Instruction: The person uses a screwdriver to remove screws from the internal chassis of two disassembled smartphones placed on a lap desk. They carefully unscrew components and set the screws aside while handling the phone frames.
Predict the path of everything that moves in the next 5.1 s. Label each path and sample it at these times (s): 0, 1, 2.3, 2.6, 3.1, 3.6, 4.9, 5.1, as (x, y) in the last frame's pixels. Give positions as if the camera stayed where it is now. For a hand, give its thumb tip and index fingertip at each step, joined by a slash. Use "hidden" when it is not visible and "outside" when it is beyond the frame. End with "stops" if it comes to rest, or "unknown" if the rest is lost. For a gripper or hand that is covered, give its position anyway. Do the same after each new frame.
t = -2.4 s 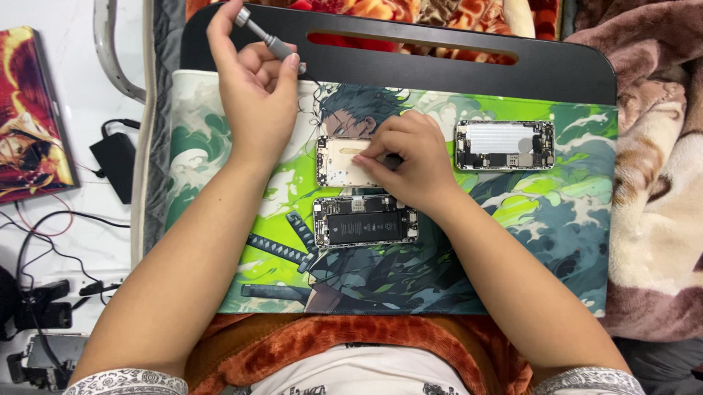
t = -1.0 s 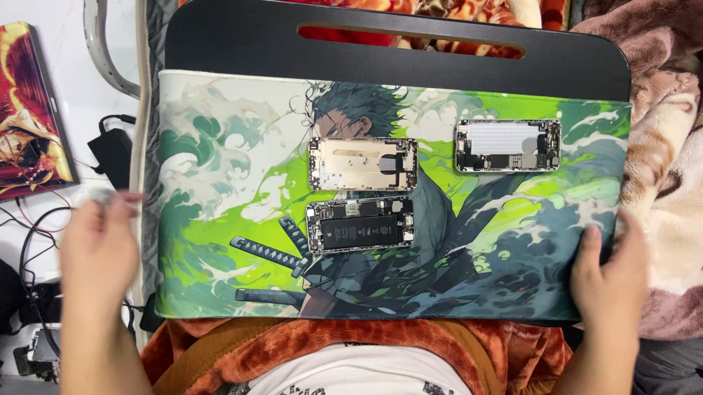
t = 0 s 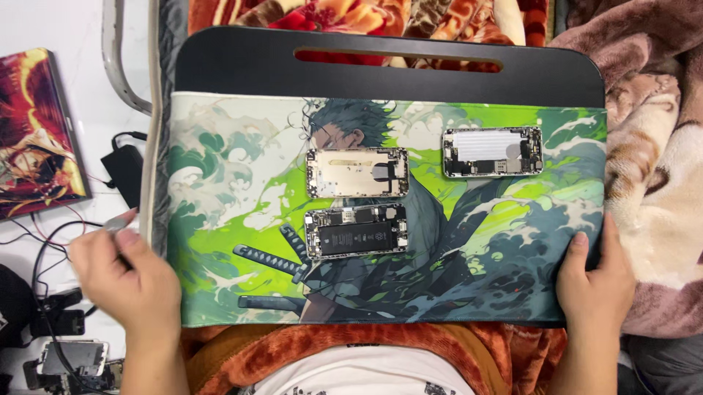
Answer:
gray precision screwdriver: (119, 223) (281, 74) (311, 108) (313, 102) (315, 105) (318, 111) (327, 115) (328, 113)
open phone chassis with black battery: (356, 230) (356, 230) (352, 212) (351, 205) stops
left hand: (127, 228)/(133, 223) (275, 63)/(276, 47) (326, 121)/(287, 74) (329, 116)/(291, 68) (333, 118)/(289, 70) (337, 128)/(294, 79) (344, 129)/(308, 84) (350, 129)/(308, 84)
right hand: (578, 231)/(607, 210) (409, 133)/(400, 147) (372, 228)/(361, 149) (372, 221)/(355, 136) (359, 167)/(363, 129) (352, 156)/(359, 147) (362, 159)/(368, 145) (358, 159)/(367, 147)

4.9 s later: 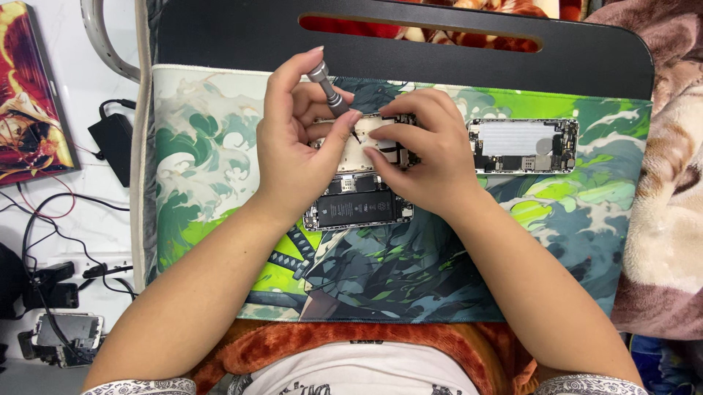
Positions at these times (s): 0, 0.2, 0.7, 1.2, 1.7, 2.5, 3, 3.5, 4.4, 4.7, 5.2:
gray precision screwdriver: (335, 100) (336, 98) (336, 99) (352, 118) (359, 125) (360, 126) (357, 132) (381, 158) (367, 137) (380, 140) (405, 154)
open phone chassis with white battery bay: (523, 147) (523, 147) (523, 147) (523, 147) (523, 147) (523, 147) (523, 147) (543, 121) (547, 130) stops
left hand: (353, 117)/(316, 63) (359, 118)/(316, 63) (357, 117)/(313, 61) (369, 133)/(340, 87) (378, 137)/(362, 95) (375, 139)/(353, 90) (376, 150)/(343, 102) (395, 177)/(382, 130) (382, 155)/(356, 105) (395, 157)/(376, 107) (419, 172)/(404, 124)
right hand: (371, 151)/(379, 137) (366, 151)/(377, 139) (367, 149)/(377, 138) (371, 150)/(375, 141) (374, 154)/(374, 138) (373, 152)/(377, 141) (450, 148)/(455, 103) (472, 116)/(485, 88) (397, 213)/(400, 156) (403, 214)/(402, 157) (404, 220)/(408, 150)

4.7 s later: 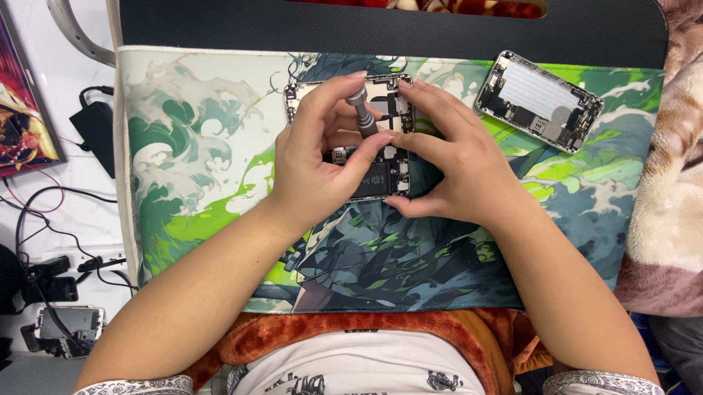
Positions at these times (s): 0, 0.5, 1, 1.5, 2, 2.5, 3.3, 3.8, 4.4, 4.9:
gray precision screwdriver: (366, 121) (393, 134) (392, 135) (394, 133) hidden hidden hidden hidden (335, 93) (370, 125)
left hand: (382, 139)/(359, 84) (408, 154)/(390, 102) (409, 157)/(393, 103) (410, 156)/(397, 102) (426, 172)/(428, 139) (418, 183)/(427, 180) (408, 176)/(412, 178) (419, 177)/(435, 148) (354, 108)/(327, 53) (390, 141)/(367, 94)
right hand: (394, 198)/(391, 138) (395, 204)/(397, 131) (396, 203)/(400, 128) (399, 203)/(400, 130) (399, 199)/(404, 130) (403, 200)/(400, 127) (400, 200)/(398, 126) (398, 202)/(396, 130) (399, 189)/(398, 127) (384, 154)/(392, 138)

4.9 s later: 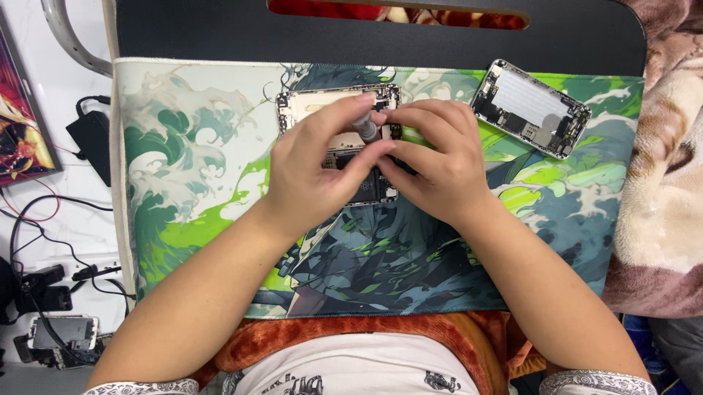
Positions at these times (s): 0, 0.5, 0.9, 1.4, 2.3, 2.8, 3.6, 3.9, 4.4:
gray precision screwdriver: (367, 129) (373, 137) (379, 142) (381, 142) (394, 163) (392, 163) hidden hidden hidden
left hand: (387, 145)/(364, 100) (394, 151)/(369, 112) (400, 156)/(383, 122) (400, 154)/(385, 116) (410, 184)/(403, 140) (407, 183)/(401, 137) (424, 201)/(423, 200) (404, 189)/(419, 191) (398, 190)/(412, 195)
right hand: (381, 158)/(389, 143) (391, 155)/(393, 141) (391, 160)/(394, 144) (393, 162)/(397, 146) (403, 154)/(415, 135) (404, 156)/(418, 141) (399, 155)/(415, 143) (396, 158)/(415, 144) (393, 153)/(416, 142)

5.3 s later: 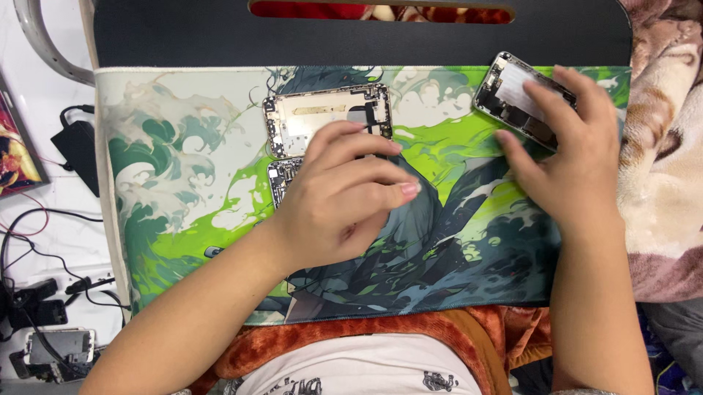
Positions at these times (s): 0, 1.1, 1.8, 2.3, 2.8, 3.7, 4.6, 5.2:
gray precision screwdriver: hidden (276, 97) (350, 142) (357, 147) (348, 142) (343, 131) (370, 160) (380, 175)
open phone chassis with white battery bay: (533, 104) (440, 40) stops
left hand: (390, 197)/(414, 195) (297, 113)/(243, 64) (365, 156)/(342, 125) (370, 156)/(356, 130) (363, 162)/(344, 116) (361, 156)/(318, 92) (387, 185)/(372, 130) (395, 191)/(392, 149)
right hand: (505, 133)/(529, 98) (408, 122)/(402, 115) (369, 156)/(367, 140) (374, 155)/(371, 143) (397, 144)/(402, 135) (390, 154)/(407, 148) (391, 153)/(405, 148) (397, 156)/(406, 147)

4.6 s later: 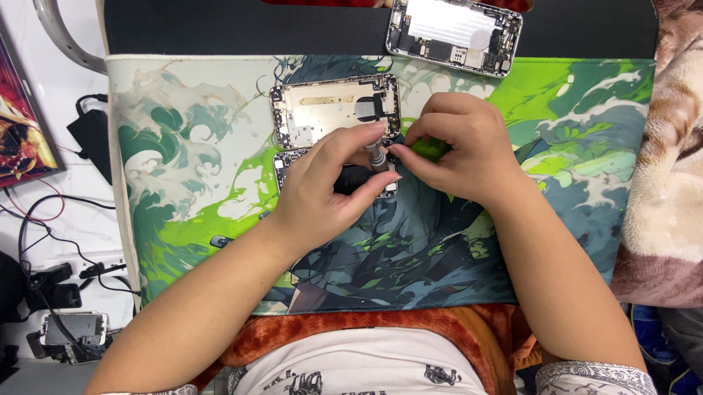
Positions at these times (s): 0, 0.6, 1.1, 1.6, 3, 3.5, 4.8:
gray precision screwdriver: (377, 156) (387, 171) hidden hidden (289, 90) (357, 136) (365, 136)
left hand: (394, 181)/(379, 125) (403, 188)/(400, 145) (396, 192)/(416, 191) (389, 201)/(401, 207) (305, 104)/(262, 48) (373, 150)/(352, 115) (379, 156)/(364, 109)
right hand: (399, 149)/(414, 143) (405, 151)/(415, 142) (400, 148)/(414, 142) (401, 148)/(415, 141) (393, 143)/(403, 133) (377, 156)/(375, 143) (397, 145)/(412, 139)

